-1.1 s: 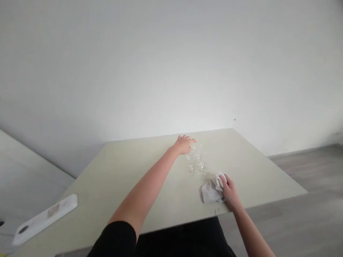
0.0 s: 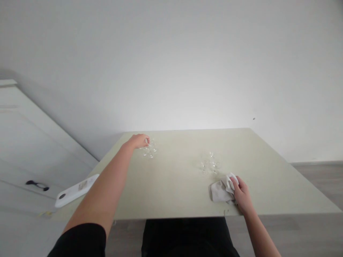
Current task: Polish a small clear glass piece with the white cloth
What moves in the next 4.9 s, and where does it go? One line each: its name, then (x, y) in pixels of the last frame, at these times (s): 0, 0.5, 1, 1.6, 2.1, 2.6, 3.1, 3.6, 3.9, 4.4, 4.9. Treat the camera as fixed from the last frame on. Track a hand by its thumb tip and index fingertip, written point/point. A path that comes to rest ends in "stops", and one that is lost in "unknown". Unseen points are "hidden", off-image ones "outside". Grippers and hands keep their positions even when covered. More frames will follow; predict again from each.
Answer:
white cloth: (222, 189) (223, 189) (223, 189) (223, 189) (223, 189) (222, 189) (218, 187) (183, 164) (184, 162) (187, 162) (186, 160)
bunch of small clear glasses: (209, 163) (209, 163) (210, 165) (209, 164) (150, 171) (142, 168) (142, 165) stops
left hand: (147, 146)/(148, 145) (142, 148)/(146, 140) (208, 158)/(218, 161) (209, 159)/(211, 162) (148, 169)/(150, 170) (139, 161)/(142, 164) (142, 158)/(144, 150) (179, 155)/(179, 154) (175, 154)/(175, 158) (188, 164)/(185, 163) (183, 160)/(186, 157)
right hand: (230, 178)/(229, 184) (230, 178)/(229, 185) (231, 178)/(230, 185) (231, 179)/(230, 185) (230, 179)/(230, 186) (229, 179)/(230, 186) (229, 176)/(225, 175) (187, 155)/(185, 153) (190, 155)/(189, 155) (187, 157)/(185, 160) (192, 155)/(187, 158)

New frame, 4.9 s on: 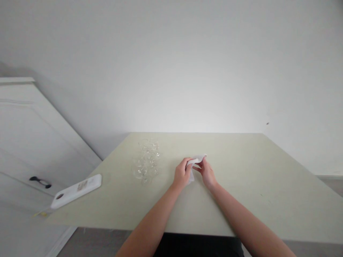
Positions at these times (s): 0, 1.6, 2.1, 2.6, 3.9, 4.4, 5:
white cloth: (195, 164) hidden hidden (200, 170) (196, 174) (198, 172) (197, 175)
small clear glass piece: hidden hidden (134, 178) hidden (186, 167) stops
left hand: (190, 164)/(194, 161) (153, 182)/(120, 186) (145, 173)/(131, 171) (194, 172)/(197, 160) (186, 166)/(187, 168) stops

